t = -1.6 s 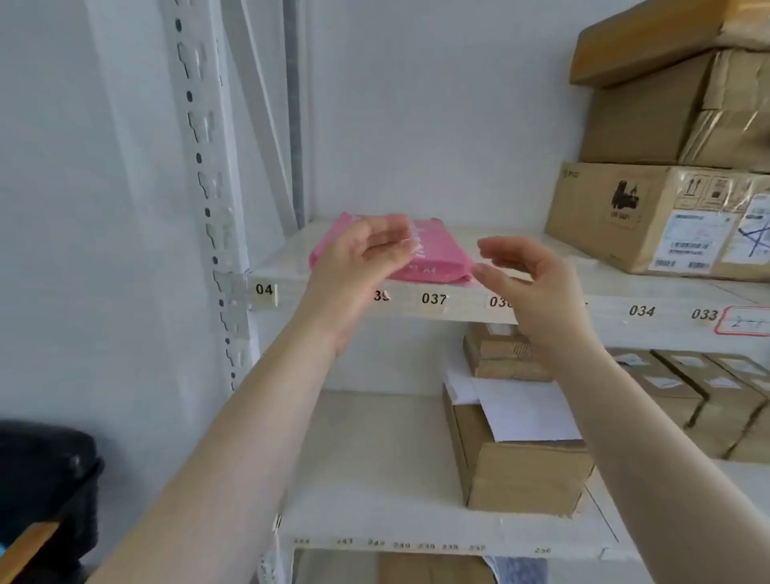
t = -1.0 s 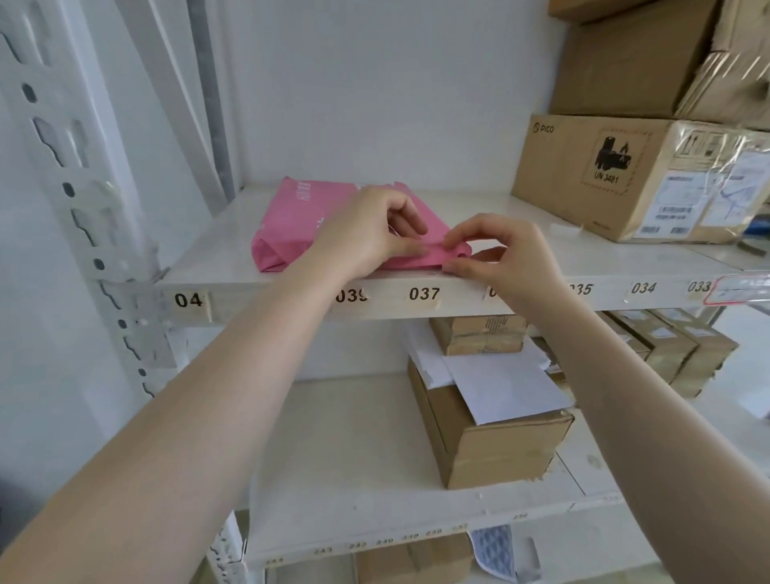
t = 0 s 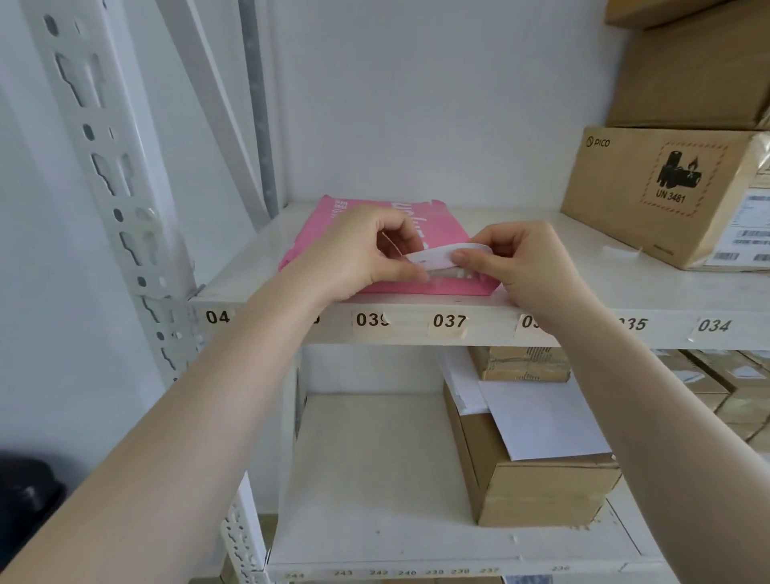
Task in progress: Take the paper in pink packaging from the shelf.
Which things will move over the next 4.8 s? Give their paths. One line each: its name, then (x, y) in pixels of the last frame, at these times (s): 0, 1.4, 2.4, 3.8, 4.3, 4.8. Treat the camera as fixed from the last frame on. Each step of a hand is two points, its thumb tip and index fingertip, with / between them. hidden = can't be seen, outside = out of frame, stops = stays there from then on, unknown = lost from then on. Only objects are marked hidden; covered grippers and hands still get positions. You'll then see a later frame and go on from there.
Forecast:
pink paper ream package: (391, 235) (369, 239) (389, 238) (401, 242) (391, 259) (391, 259)
white paper sheets: hidden hidden (393, 278) (411, 278) (391, 333) (400, 398)
left hand: (431, 280)/(419, 258) (363, 274)/(345, 246) (382, 269)/(379, 249) (393, 267)/(382, 272) (391, 383)/(378, 390) (374, 499)/(375, 494)
right hand: (452, 256)/(459, 263) (383, 275)/(386, 260) (395, 284)/(398, 227) (417, 264)/(431, 207) (468, 337)/(523, 304) (453, 421)/(445, 431)

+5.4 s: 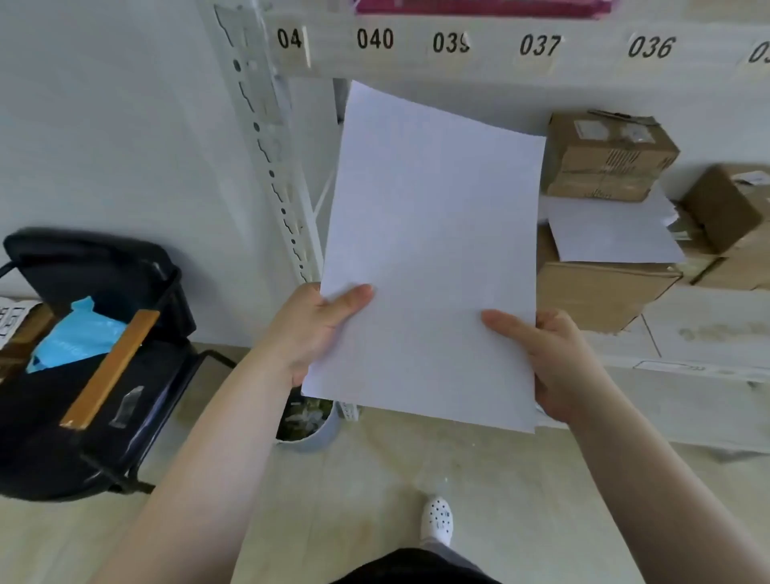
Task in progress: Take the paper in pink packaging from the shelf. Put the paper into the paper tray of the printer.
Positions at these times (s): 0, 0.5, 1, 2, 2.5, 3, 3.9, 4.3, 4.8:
white paper sheets: (431, 263) (497, 381) outside outside hidden hidden hidden hidden outside
left hand: (376, 287)/(376, 299) (430, 386)/(434, 391) (729, 491)/(706, 493) outside outside unknown
right hand: (488, 314)/(473, 315) (537, 429)/(526, 431) outside outside unknown

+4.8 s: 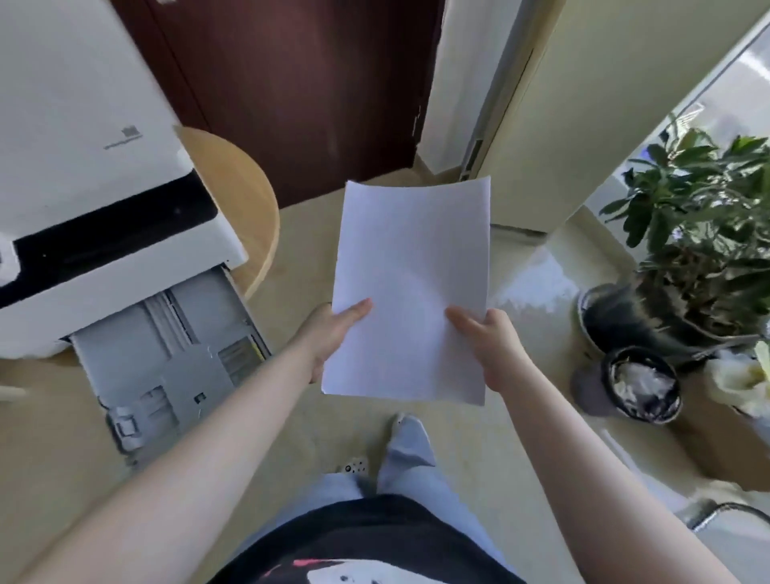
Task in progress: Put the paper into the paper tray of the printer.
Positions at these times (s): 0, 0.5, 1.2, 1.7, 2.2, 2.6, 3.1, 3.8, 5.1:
white paper sheets: (411, 291) (292, 325) (176, 364) (180, 356) (184, 356) (178, 357) stops
left hand: (371, 300)/(375, 302) (258, 349)/(265, 351) (135, 385)/(143, 393) (140, 374)/(140, 393) (144, 376)/(142, 395) (147, 381)/(140, 391) (148, 383)/(135, 397) (168, 388)/(80, 394) (202, 422)/(101, 397)
right hand: (448, 312)/(447, 319) (330, 319)/(340, 328) (221, 354)/(229, 361) (221, 344)/(220, 349) (223, 343)/(223, 348) (222, 344)/(220, 349) (213, 349)/(217, 344) (210, 370)/(254, 309) (219, 412)/(256, 326)

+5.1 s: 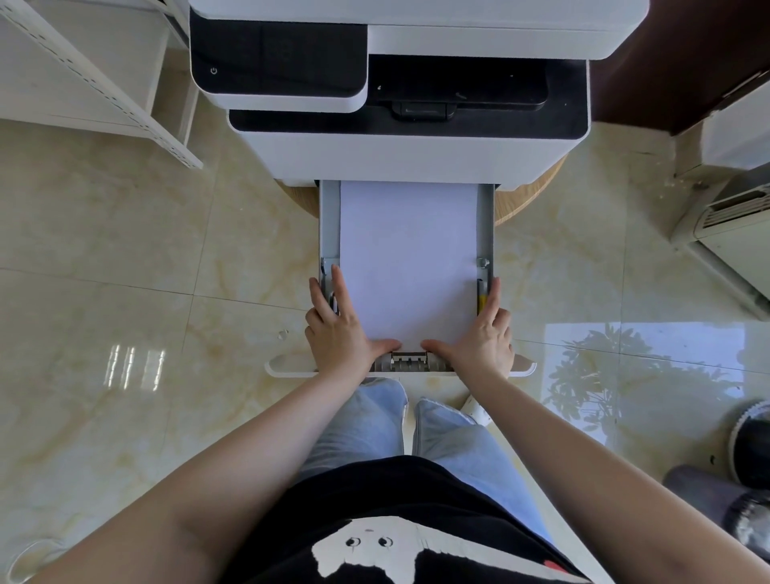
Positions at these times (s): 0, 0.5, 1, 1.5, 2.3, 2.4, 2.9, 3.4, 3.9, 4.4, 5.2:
left hand: (403, 346)/(332, 267) (393, 344)/(329, 272) (375, 276)/(333, 245) (369, 281)/(340, 253) (332, 299)/(327, 300) (331, 299)/(328, 300) (334, 298)/(330, 299) (334, 298)/(331, 300) (336, 302)/(333, 309) (332, 304)/(330, 309) (345, 374)/(292, 346)
right hand: (420, 346)/(501, 281) (426, 346)/(500, 283) (443, 291)/(475, 259) (450, 289)/(476, 258) (486, 303)/(484, 305) (486, 303)/(485, 306) (481, 304)/(485, 307) (479, 302)/(481, 307) (475, 306)/(482, 309) (478, 305)/(483, 308) (491, 362)/(519, 368)

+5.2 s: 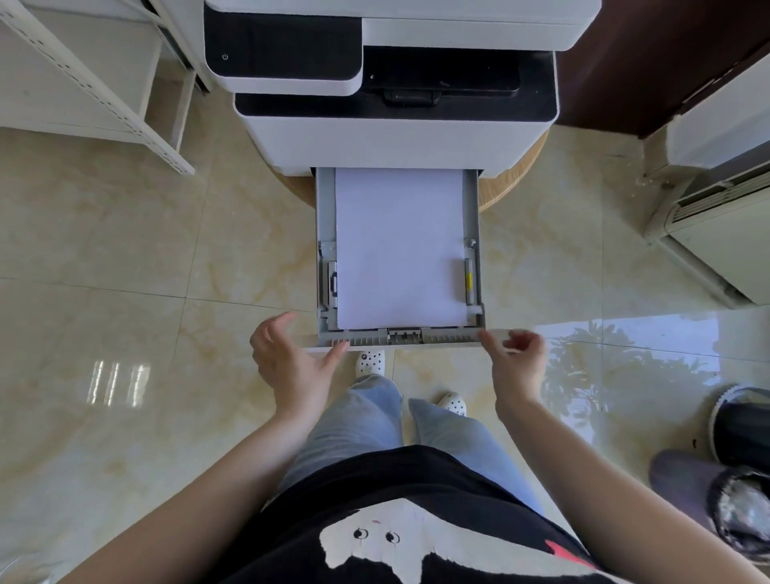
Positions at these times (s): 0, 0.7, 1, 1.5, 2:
gray printer paper tray: (399, 258) (401, 256) (399, 236) (396, 190) (397, 181)
left hand: (344, 344)/(294, 319) (372, 345)/(368, 343) (367, 304)/(368, 308) (374, 217)/(361, 229) (365, 182)/(358, 214)
right hand: (480, 330)/(506, 336) (437, 345)/(440, 344) (437, 304)/(435, 305) (414, 214)/(422, 226) (420, 189)/(423, 207)

